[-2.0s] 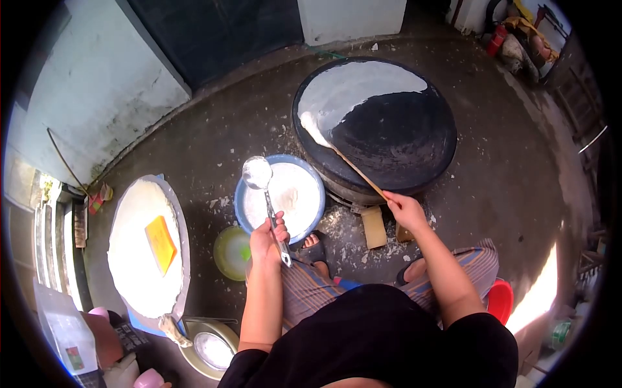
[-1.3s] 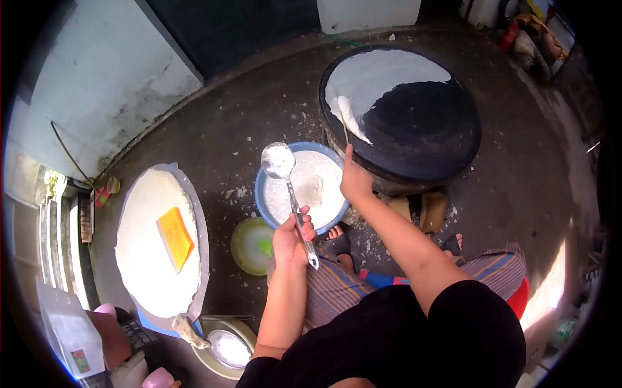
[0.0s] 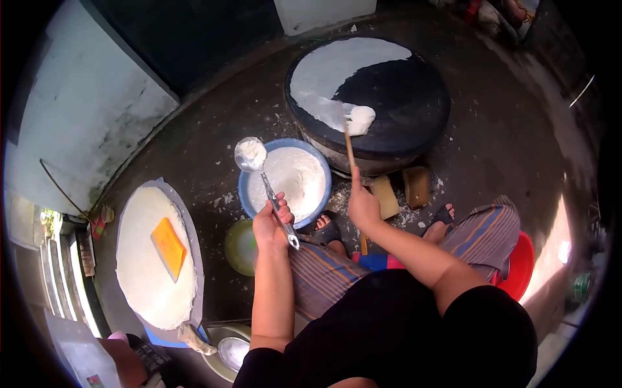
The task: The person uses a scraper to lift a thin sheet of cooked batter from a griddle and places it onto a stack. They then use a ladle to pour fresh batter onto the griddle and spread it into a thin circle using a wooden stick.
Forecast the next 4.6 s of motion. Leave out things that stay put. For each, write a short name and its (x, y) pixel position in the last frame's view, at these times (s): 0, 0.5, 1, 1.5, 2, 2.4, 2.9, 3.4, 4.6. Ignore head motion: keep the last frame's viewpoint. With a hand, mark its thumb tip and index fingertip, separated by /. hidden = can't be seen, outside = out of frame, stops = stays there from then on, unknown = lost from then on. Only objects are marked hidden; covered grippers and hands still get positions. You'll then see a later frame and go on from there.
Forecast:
long wooden spreading stick: (353, 167) (377, 155) (420, 152) (429, 145) (434, 154) (445, 130) (453, 94) (442, 73) (439, 101)
metal ladle: (269, 190) (277, 186) (279, 184) (287, 178) (296, 168) (299, 164) (301, 155) (303, 149) (299, 162)
left hand: (268, 202)/(281, 194) (273, 198)/(288, 192) (276, 194)/(291, 188) (282, 188)/(298, 183) (291, 178)/(306, 172) (294, 171)/(307, 166) (297, 166)/(311, 161) (299, 161)/(312, 156) (294, 175)/(309, 169)
right hand: (357, 198)/(366, 167) (384, 188)/(386, 161) (423, 172)/(425, 156) (439, 167)/(438, 150) (454, 174)/(448, 158) (463, 142)/(456, 130) (469, 107)/(461, 97) (456, 85)/(447, 73) (445, 105)/(442, 102)

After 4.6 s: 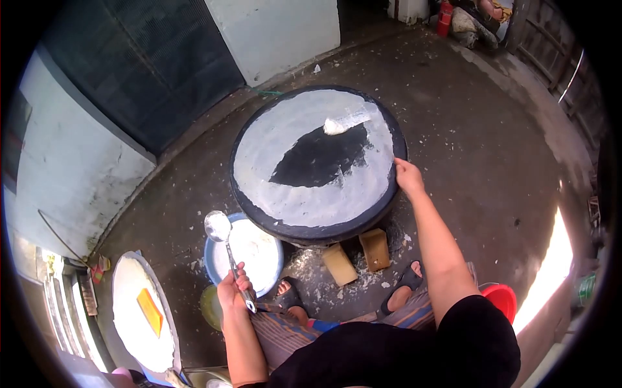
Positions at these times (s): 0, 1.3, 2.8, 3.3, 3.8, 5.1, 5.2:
long wooden spreading stick: (393, 160) (338, 170) (355, 192) (383, 171) (387, 173) (360, 215) (333, 231)
right hand: (399, 165)/(396, 160) (359, 182)/(354, 175) (368, 212)/(360, 196) (394, 196)/(392, 180) (403, 186)/(397, 179) (372, 232)/(365, 217) (351, 248)/(339, 233)

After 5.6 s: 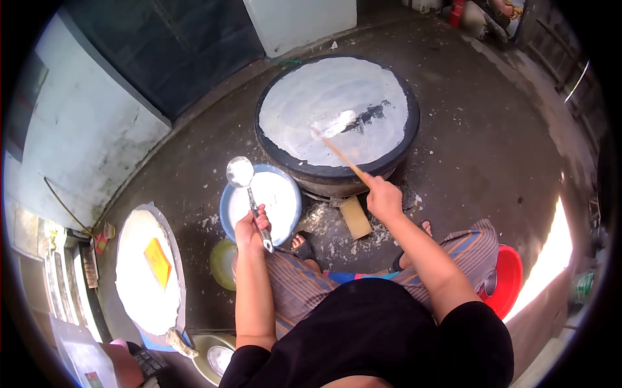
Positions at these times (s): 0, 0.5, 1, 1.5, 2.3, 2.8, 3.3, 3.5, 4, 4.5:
long wooden spreading stick: (358, 172) (392, 153) (412, 138) (395, 154) (372, 170) (363, 156) (375, 180) (379, 184) (366, 165) (335, 150)
metal ladle: (252, 201) (254, 200) (255, 201) (262, 195) (324, 173) (323, 171) (233, 207) (241, 232) (253, 225) (253, 225)
left hand: (249, 210)/(262, 207) (252, 211)/(264, 207) (251, 210)/(264, 206) (257, 206)/(271, 205) (324, 187)/(332, 195) (318, 181)/(333, 178) (226, 217)/(239, 218) (233, 236)/(242, 239) (227, 212)/(228, 210) (267, 155)/(268, 146)
right hand: (374, 192)/(367, 175) (406, 177)/(401, 160) (424, 154)/(421, 147) (417, 171)/(413, 163) (390, 195)/(384, 188) (386, 189)/(383, 178) (387, 197)/(384, 188) (393, 207)/(391, 198) (383, 219)/(384, 186) (361, 191)/(359, 161)

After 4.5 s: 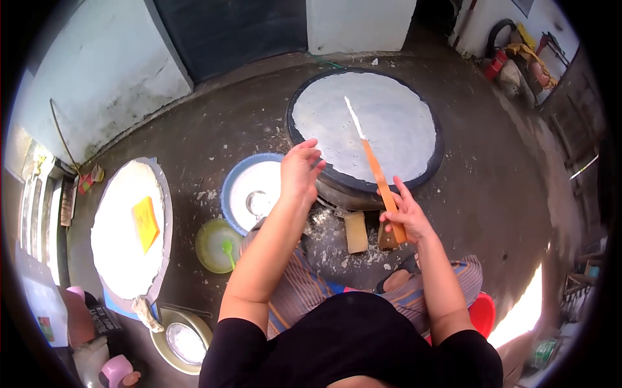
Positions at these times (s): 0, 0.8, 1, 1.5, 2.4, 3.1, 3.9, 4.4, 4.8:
long wooden spreading stick: (374, 165) (358, 119) (353, 122) (361, 122) (363, 135) (344, 161) (401, 199) (390, 200) (393, 204)
left hand: (313, 149)/(314, 141) (331, 155)/(335, 154) (332, 156)/(338, 155) (335, 155)/(341, 156) (336, 156)/(341, 156) (337, 159)/(342, 159) (337, 161)/(343, 160) stops
right hand: (389, 211)/(392, 181) (369, 136)/(365, 134) (364, 142)/(361, 134) (374, 137)/(371, 130) (382, 161)/(376, 154) (375, 192)/(369, 185) (409, 238)/(405, 230) (393, 243)/(395, 229) (400, 250)/(401, 239)

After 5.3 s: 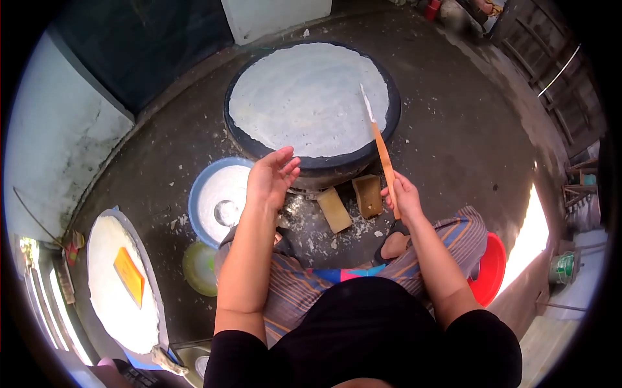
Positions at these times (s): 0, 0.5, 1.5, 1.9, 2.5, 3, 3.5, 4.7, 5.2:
long wooden spreading stick: (381, 147) (368, 121) (343, 128) (300, 133) (293, 123) (281, 149) (328, 100) (360, 160) (348, 161)
right hand: (396, 179)/(389, 171) (378, 145)/(374, 140) (374, 161)/(366, 152) (328, 153)/(321, 146) (327, 145)/(320, 136) (333, 168)/(323, 164) (348, 120)/(346, 113) (383, 205)/(378, 196) (361, 214)/(361, 192)

